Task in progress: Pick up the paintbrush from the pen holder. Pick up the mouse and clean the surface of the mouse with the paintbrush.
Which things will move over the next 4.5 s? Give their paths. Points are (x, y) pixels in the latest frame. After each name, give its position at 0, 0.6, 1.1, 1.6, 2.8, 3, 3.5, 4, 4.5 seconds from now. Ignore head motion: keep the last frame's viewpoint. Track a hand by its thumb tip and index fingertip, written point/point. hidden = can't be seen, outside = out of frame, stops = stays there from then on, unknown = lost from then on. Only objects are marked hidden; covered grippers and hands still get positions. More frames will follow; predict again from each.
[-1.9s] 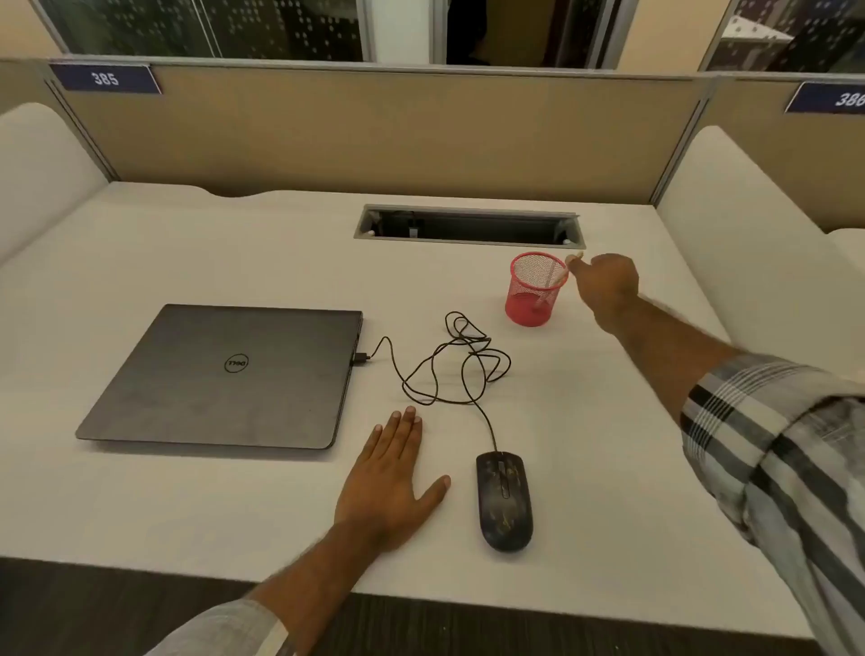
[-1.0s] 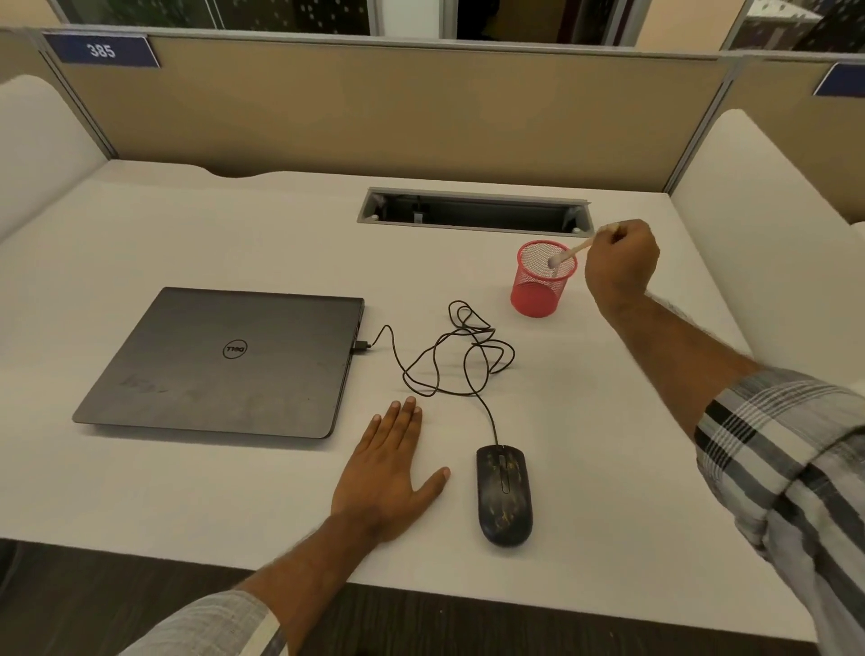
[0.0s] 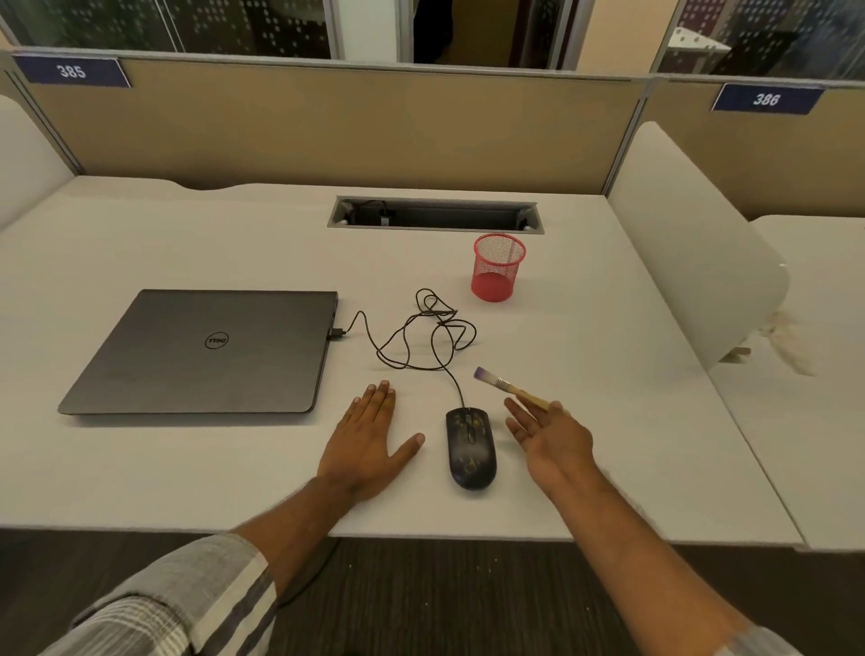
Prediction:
wooden paintbrush with purple bristles: (518, 392) (509, 407) (497, 416) (490, 441) (562, 511) (550, 528) (524, 532) (515, 531) (524, 539)
black wired computer mouse: (470, 448) (470, 448) (468, 450) (454, 484) (435, 581) (434, 591) (436, 589) (438, 593) (435, 603)
left hand: (417, 432)/(389, 383) (472, 492)/(431, 404) (476, 496)/(442, 415) (465, 543)/(447, 437) outside/(425, 499) outside/(424, 507) outside/(420, 503) outside/(423, 508) outside/(420, 513)
right hand: (549, 405)/(536, 399) (541, 423)/(525, 419) (525, 432)/(514, 425) (526, 458)/(504, 450) (621, 485)/(603, 465) (589, 510)/(573, 476) (559, 508)/(546, 488) (547, 502)/(536, 491) (548, 511)/(541, 497)

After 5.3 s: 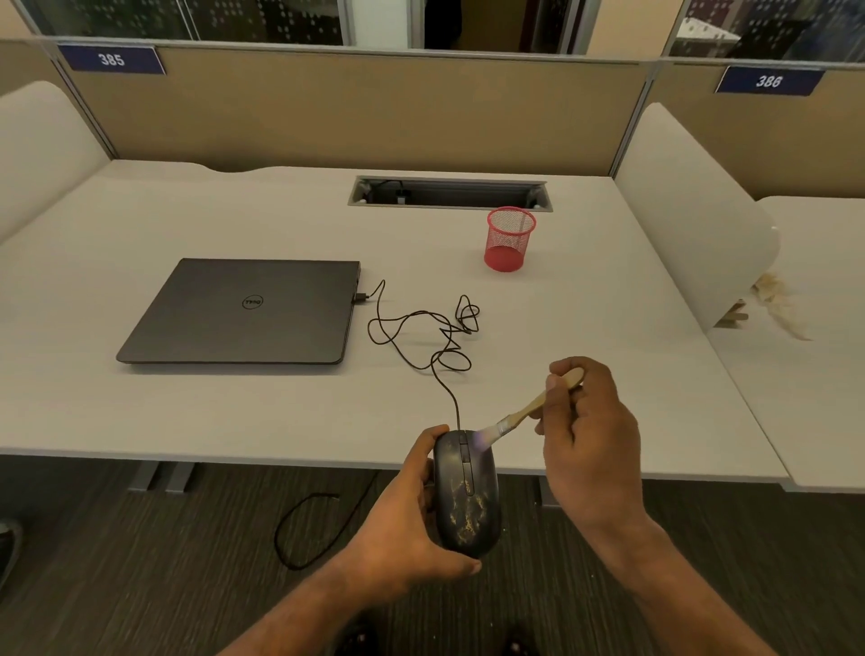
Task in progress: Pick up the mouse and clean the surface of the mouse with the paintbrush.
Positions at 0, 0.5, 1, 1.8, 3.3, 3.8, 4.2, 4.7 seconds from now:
wooden paintbrush with purple bristles: (528, 408) (538, 397) (531, 404) (532, 429) (556, 463) (565, 431) (552, 436) (527, 442)
black wired computer mouse: (466, 492) (466, 494) (466, 494) (462, 480) (453, 469) stops
left hand: (482, 570)/(456, 425) (479, 574)/(458, 431) (478, 576)/(456, 429) (477, 557)/(454, 419) (468, 549)/(446, 412) (467, 554)/(445, 417) (471, 554)/(449, 416) (473, 549)/(449, 413)
right hand: (551, 380)/(547, 374) (562, 369)/(558, 360) (557, 373)/(549, 368) (561, 396)/(551, 391) (585, 439)/(571, 430) (592, 412)/(584, 391) (592, 416)/(575, 416) (545, 459)/(544, 433)

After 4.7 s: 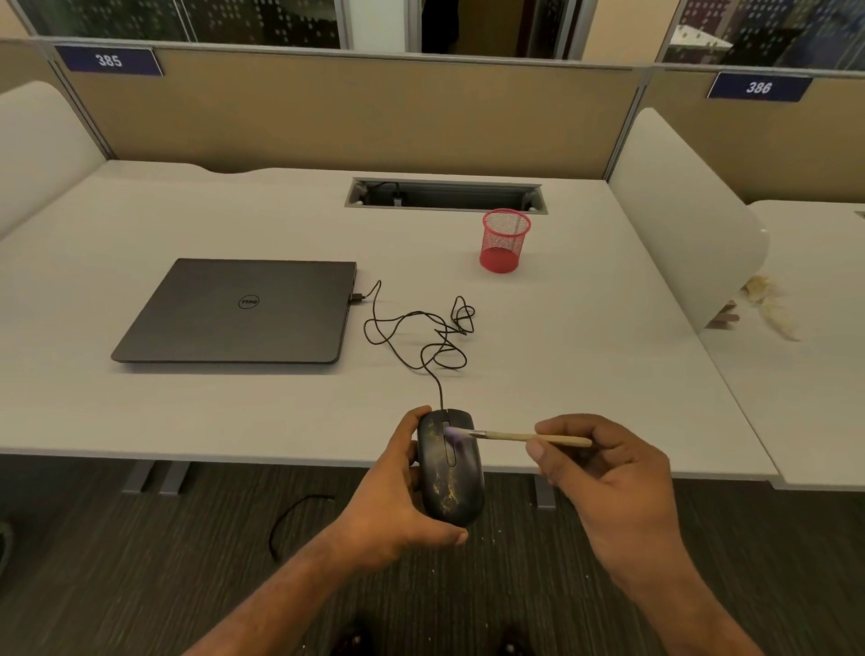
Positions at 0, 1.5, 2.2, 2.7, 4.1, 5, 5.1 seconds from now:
wooden paintbrush with purple bristles: (519, 437) (510, 390) (500, 395) (506, 386) (523, 391) (521, 416) (520, 417)
black wired computer mouse: (450, 467) (456, 486) (459, 496) (457, 494) (459, 479) (462, 469) (460, 469)
left hand: (467, 544)/(443, 410) (470, 562)/(452, 419) (470, 574)/(452, 429) (469, 571)/(452, 427) (466, 557)/(452, 416) (427, 449)/(452, 432) (425, 449)/(450, 432)
right hand: (537, 453)/(536, 428) (516, 374)/(513, 375) (505, 369)/(504, 379) (513, 363)/(511, 370) (552, 371)/(539, 375) (558, 408)/(541, 401) (557, 409)/(541, 402)

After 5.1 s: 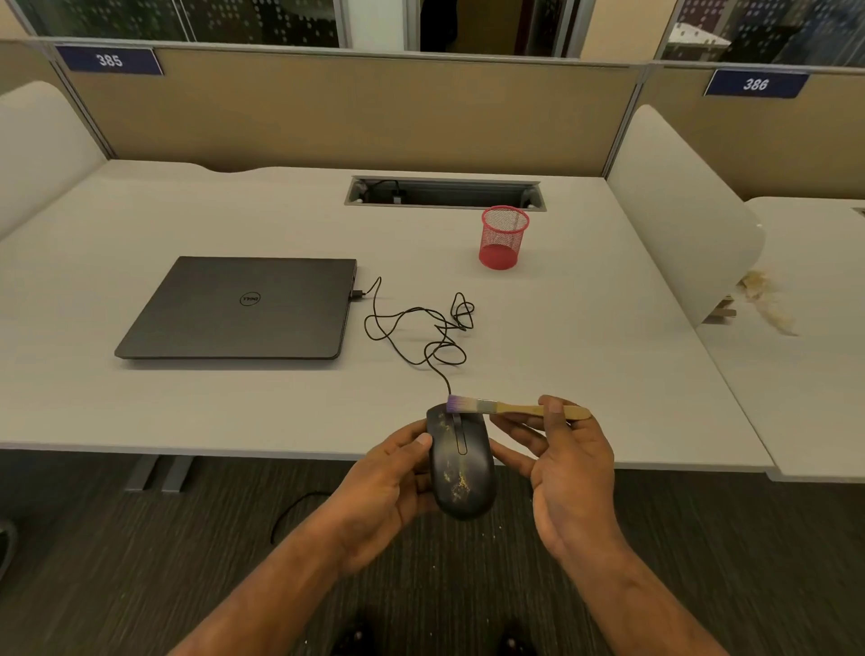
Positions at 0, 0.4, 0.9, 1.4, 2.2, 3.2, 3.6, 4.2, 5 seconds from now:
wooden paintbrush with purple bristles: (519, 408) (549, 401) (528, 487) (519, 483) (508, 451) (521, 435) (520, 452) (532, 434) (531, 393)
black wired computer mouse: (459, 460) (455, 449) (456, 438) (456, 438) (458, 438) (458, 434) (451, 430) (449, 432) (461, 445)
left hand: (426, 440)/(450, 424) (423, 427)/(452, 434) (424, 420)/(450, 427) (427, 418)/(450, 428) (428, 416)/(454, 428) (424, 415)/(450, 423) (420, 411)/(443, 420) (418, 412)/(442, 423) (431, 419)/(456, 430)
right hand: (555, 400)/(539, 393) (582, 395)/(565, 383) (543, 483)/(520, 471) (533, 477)/(512, 470) (524, 455)/(500, 441) (534, 450)/(517, 426) (541, 453)/(514, 441) (550, 437)/(526, 428) (550, 397)/(530, 385)

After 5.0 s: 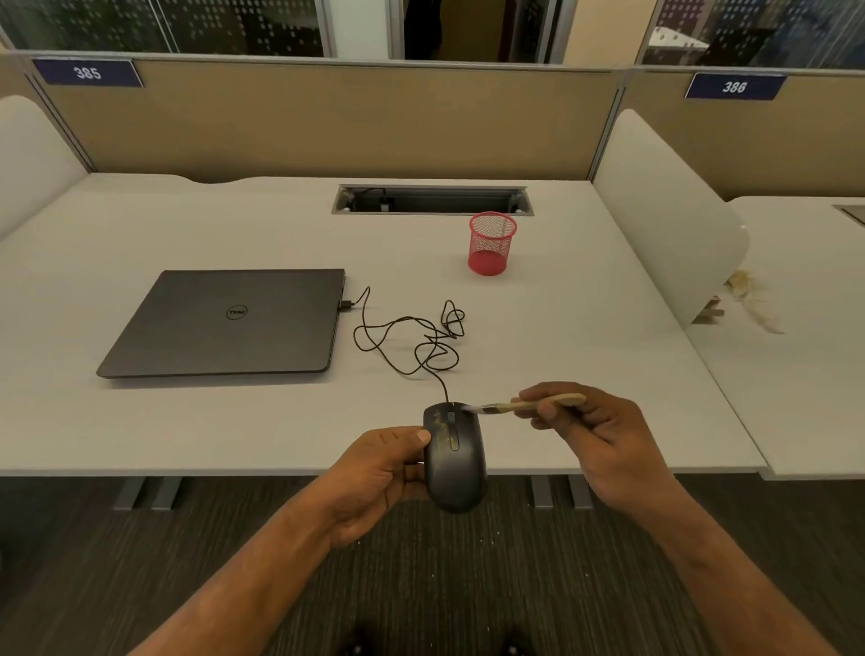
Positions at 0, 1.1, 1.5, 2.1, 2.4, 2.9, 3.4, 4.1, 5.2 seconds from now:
wooden paintbrush with purple bristles: (522, 404) (494, 472) (489, 454) (477, 505) (482, 483) (490, 486) (495, 488) (510, 452) (509, 385)
black wired computer mouse: (454, 457) (455, 444) (462, 445) (464, 447) (462, 445) (454, 449) (457, 444) (454, 442) (473, 452)
left hand: (422, 432)/(449, 443) (428, 429)/(449, 433) (438, 428)/(458, 436) (437, 431)/(457, 438) (437, 426)/(456, 437) (430, 432)/(447, 439) (433, 430)/(448, 436) (428, 425)/(443, 429) (447, 434)/(469, 432)
right hand: (542, 408)/(520, 396) (506, 482)/(481, 466) (503, 471)/(475, 445) (479, 515)/(455, 505) (482, 520)/(463, 489) (499, 499)/(474, 480) (504, 495)/(479, 478) (527, 462)/(499, 446) (533, 391)/(524, 374)

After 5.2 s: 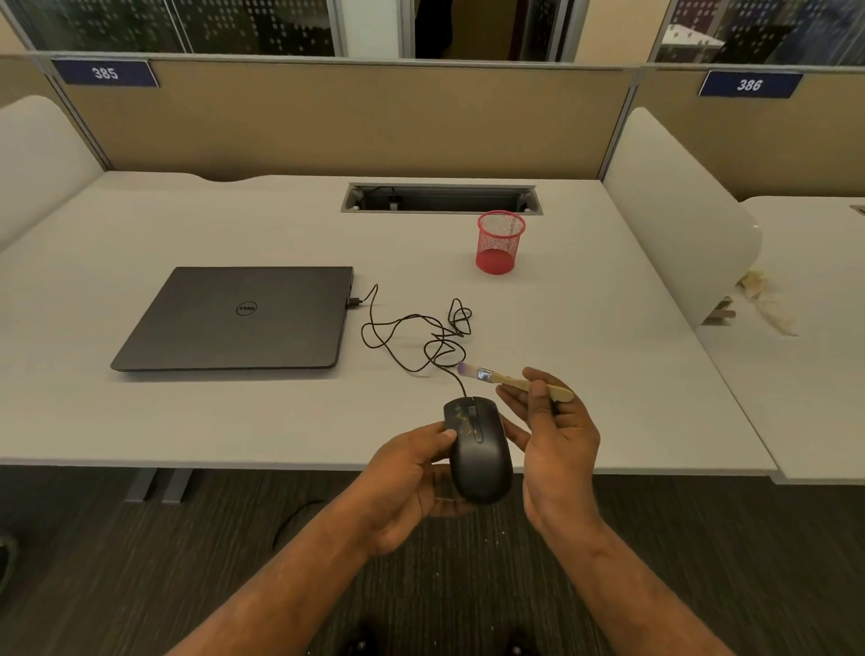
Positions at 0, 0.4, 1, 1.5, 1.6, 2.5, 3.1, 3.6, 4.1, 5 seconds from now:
wooden paintbrush with purple bristles: (515, 383) (520, 389) (528, 398) (481, 406) (501, 398) (480, 434) (466, 407) (468, 391) (464, 393) (454, 425)
black wired computer mouse: (478, 449) (478, 446) (465, 466) (476, 481) (473, 480) (475, 486) (462, 485) (463, 486) (470, 496) (470, 494)
left hand: (452, 430)/(474, 429) (491, 482)/(480, 431) (472, 503)/(465, 465) (485, 524)/(477, 493) (481, 523)/(473, 492) (478, 532)/(474, 492) (466, 526)/(461, 491) (468, 529)/(463, 492) (474, 550)/(465, 504) (475, 543)/(467, 502)
right hand: (539, 389)/(530, 372) (544, 398)/(533, 380) (544, 369)/(529, 370) (482, 371)/(484, 377) (505, 360)/(506, 369) (469, 395)/(475, 414) (460, 375)/(460, 389) (465, 357)/(463, 369) (460, 370)/(457, 377) (444, 389)/(448, 403)

